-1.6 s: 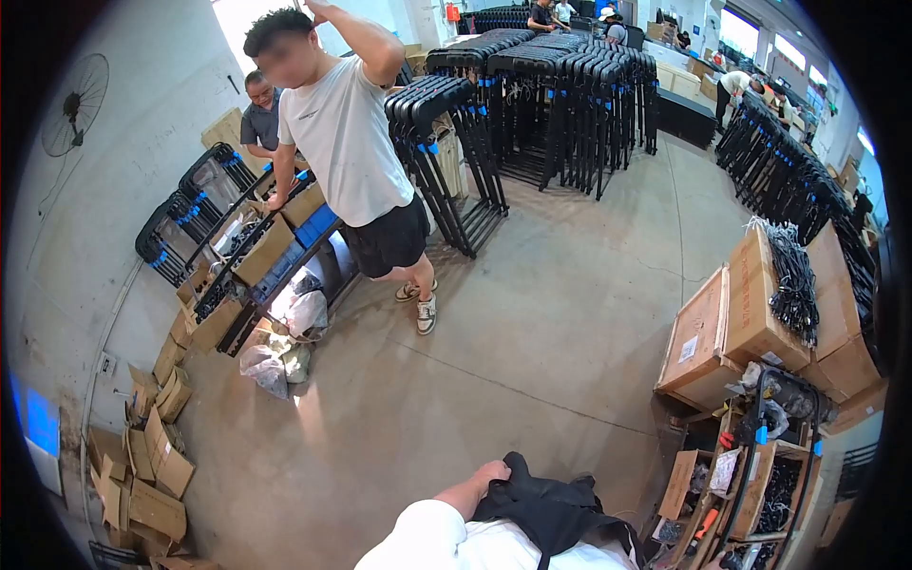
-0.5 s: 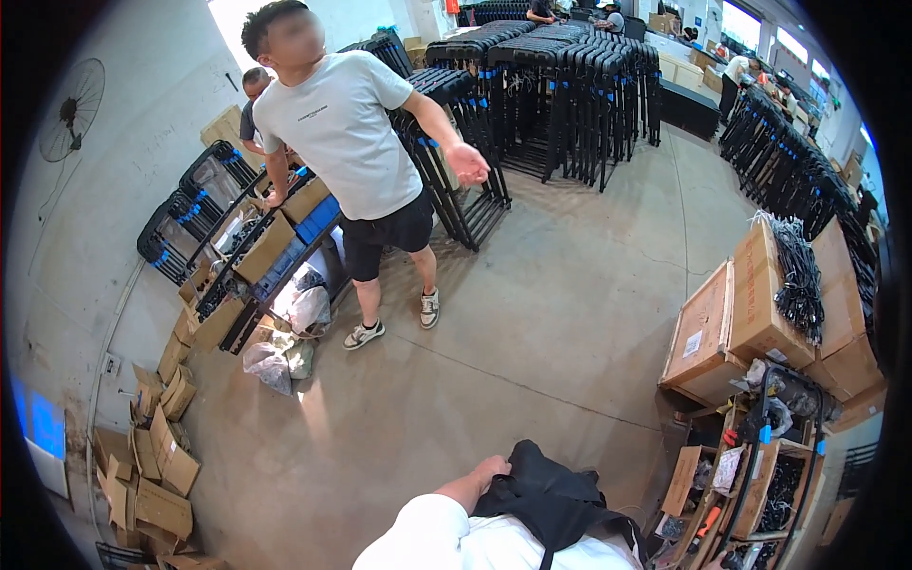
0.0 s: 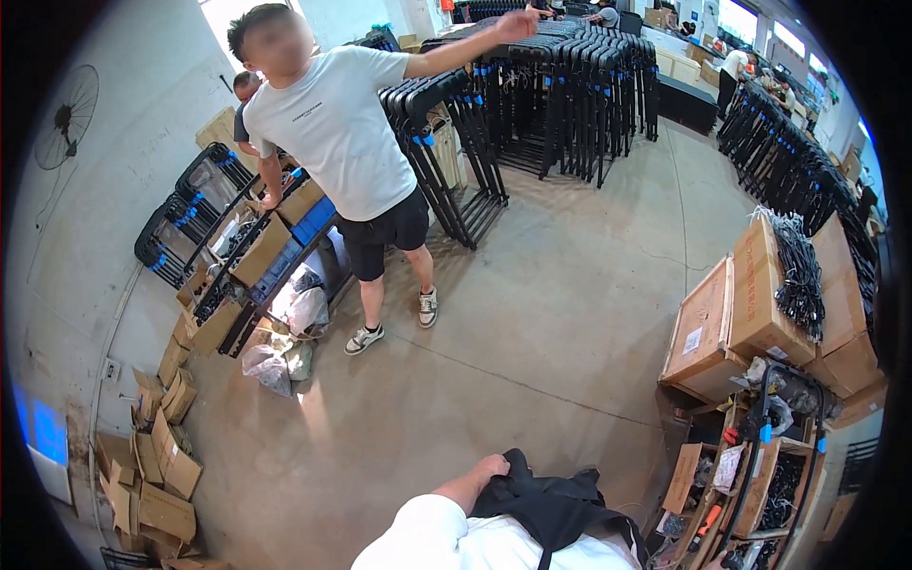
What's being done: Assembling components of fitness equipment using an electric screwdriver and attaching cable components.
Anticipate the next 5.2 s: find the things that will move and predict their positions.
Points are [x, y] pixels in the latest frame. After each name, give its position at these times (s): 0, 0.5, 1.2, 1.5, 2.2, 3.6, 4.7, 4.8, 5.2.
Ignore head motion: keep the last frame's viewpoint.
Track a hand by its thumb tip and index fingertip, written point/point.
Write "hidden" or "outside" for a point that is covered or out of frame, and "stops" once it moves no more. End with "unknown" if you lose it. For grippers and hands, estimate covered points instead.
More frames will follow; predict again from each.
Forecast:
left hand: [507, 465]/[505, 465] [509, 464]/[506, 464] [516, 464]/[515, 464] [512, 465]/[510, 466] [514, 464]/[512, 464] [508, 467]/[506, 468] [524, 464]/[512, 460] [521, 465]/[509, 463] [575, 416]/[566, 415]
right hand: [727, 548]/[724, 569] [726, 550]/[724, 569] [728, 557]/[734, 561] [723, 558]/[730, 551] [723, 559]/[732, 552] [736, 529]/[739, 535] [701, 563]/outside [703, 560]/outside [690, 569]/outside

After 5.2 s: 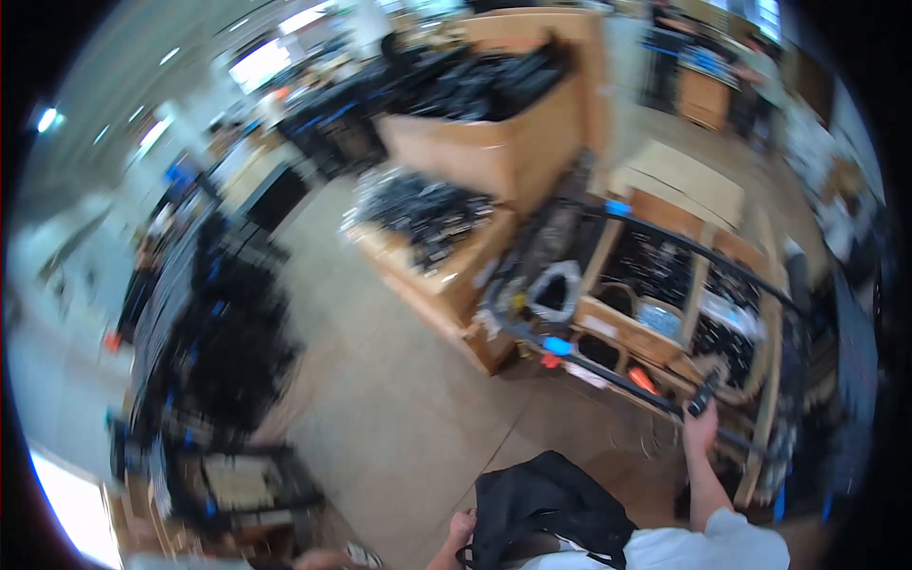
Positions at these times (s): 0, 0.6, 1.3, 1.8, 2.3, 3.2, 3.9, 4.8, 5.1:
black pneumatic screwdriver: [701, 398] [704, 409] [778, 394] [822, 288] [815, 268] [809, 278] [815, 271] [718, 218] [719, 220]
left hand: [476, 510]/[475, 512] [519, 431]/[522, 436] [784, 387]/[786, 378] [830, 275]/[827, 283] [820, 257]/[819, 266] [816, 265]/[816, 275] [821, 256]/[819, 267] [722, 201]/[724, 212] [722, 202]/[723, 213]
right hand: [686, 408]/[702, 398] [689, 416]/[701, 415] [766, 406]/[764, 413] [817, 296]/[817, 310] [813, 283]/[811, 289] [803, 293]/[799, 297] [805, 281]/[806, 293] [715, 225]/[716, 236] [714, 231]/[720, 245]

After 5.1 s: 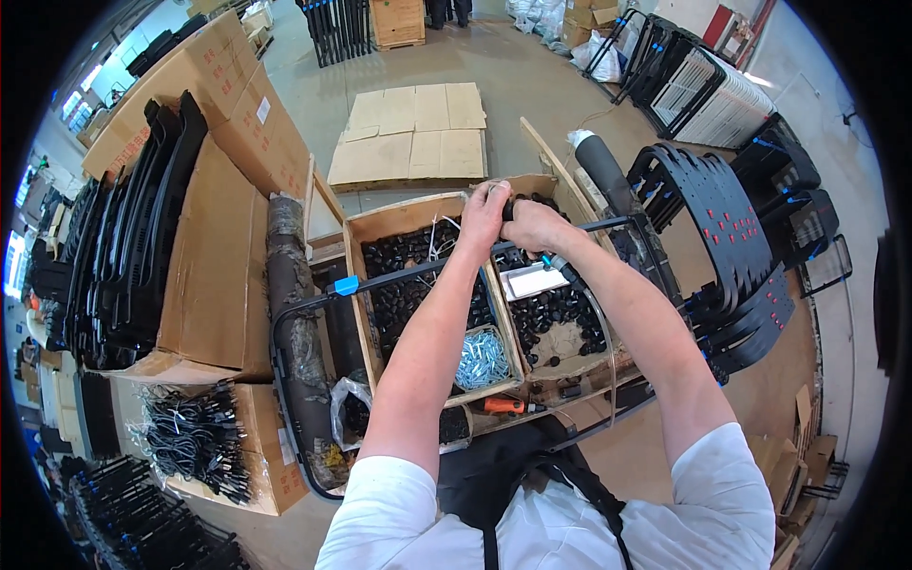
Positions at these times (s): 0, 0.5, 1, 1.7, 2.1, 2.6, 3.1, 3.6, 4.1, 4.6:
black pneumatic screwdriver: [509, 211] [512, 220] [511, 204] [606, 414] [589, 465] [583, 464] [581, 462] [572, 457] [592, 463] [468, 455]
left hand: [504, 185]/[510, 194] [504, 195]/[511, 202] [506, 176]/[514, 188] [619, 389]/[620, 390] [599, 449]/[597, 445] [594, 439]/[594, 437] [590, 440]/[589, 439] [583, 441]/[585, 435] [600, 455]/[602, 450] [463, 418]/[474, 423]
right hand: [508, 234]/[524, 244] [505, 247]/[508, 253] [505, 234]/[506, 233] [602, 436]/[615, 441] [590, 483]/[598, 482] [588, 480]/[598, 484] [582, 481]/[590, 483] [575, 475]/[581, 466] [586, 486]/[595, 466] [490, 473]/[480, 439]

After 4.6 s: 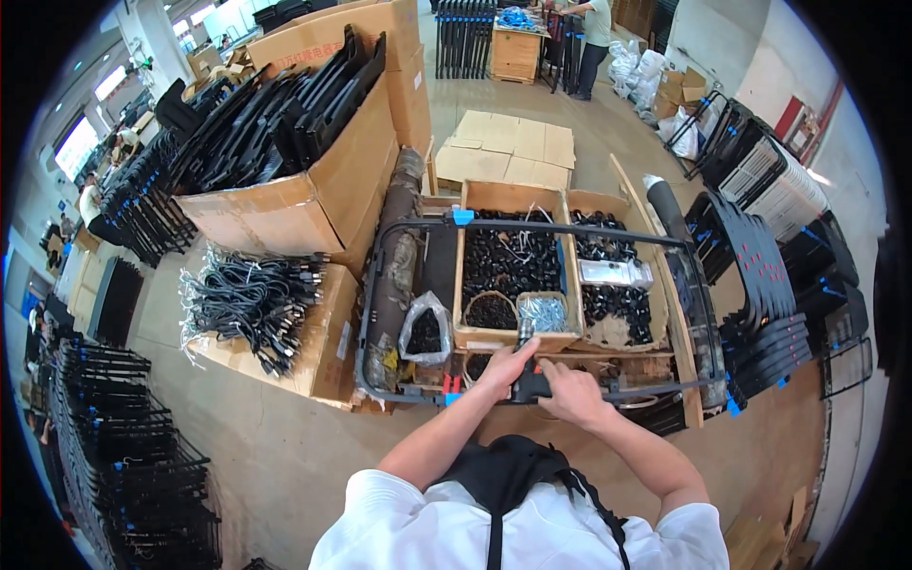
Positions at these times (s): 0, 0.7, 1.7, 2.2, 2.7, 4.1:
black pneumatic screwdriver: [527, 379] [460, 290] [461, 283] [462, 279] [461, 270] [474, 282]
left hand: [535, 339]/[538, 356] [457, 264]/[452, 282] [457, 259]/[450, 276] [459, 259]/[445, 275] [460, 253]/[446, 268] [477, 266]/[455, 274]
right hand: [543, 401]/[544, 361] [467, 309]/[467, 276] [464, 302]/[470, 270] [459, 298]/[469, 260] [462, 295]/[465, 263] [478, 304]/[485, 274]

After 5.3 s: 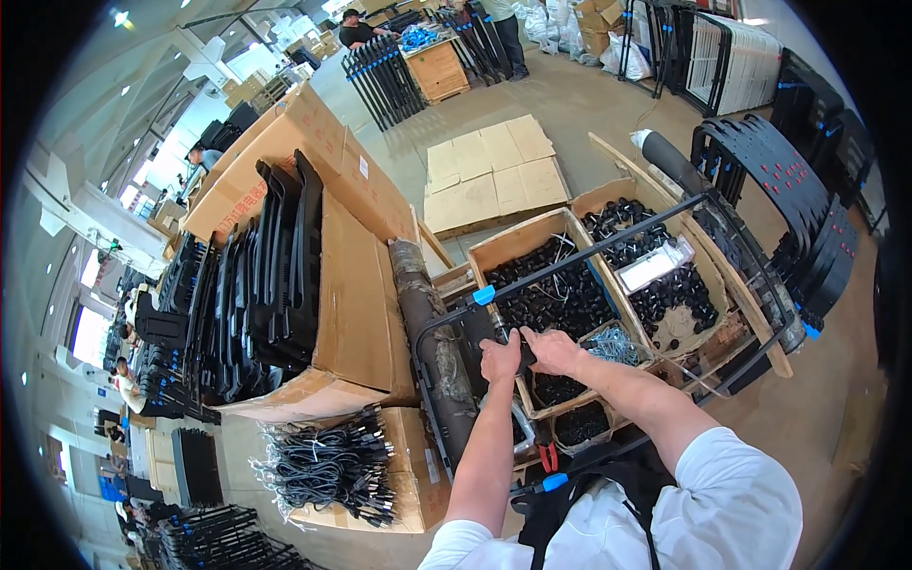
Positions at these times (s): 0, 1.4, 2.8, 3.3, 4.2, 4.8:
black pneumatic screwdriver: [519, 349] [527, 382] [559, 526] [556, 520] [553, 523] [569, 522]
left hand: [517, 331]/[489, 347] [525, 358]/[510, 365] [548, 507]/[549, 511] [549, 501]/[544, 502] [545, 503]/[547, 506] [562, 503]/[563, 508]
right hand: [536, 367]/[530, 333] [550, 396]/[542, 380] [578, 540]/[571, 510] [574, 536]/[571, 502] [569, 537]/[563, 521] [586, 537]/[586, 519]

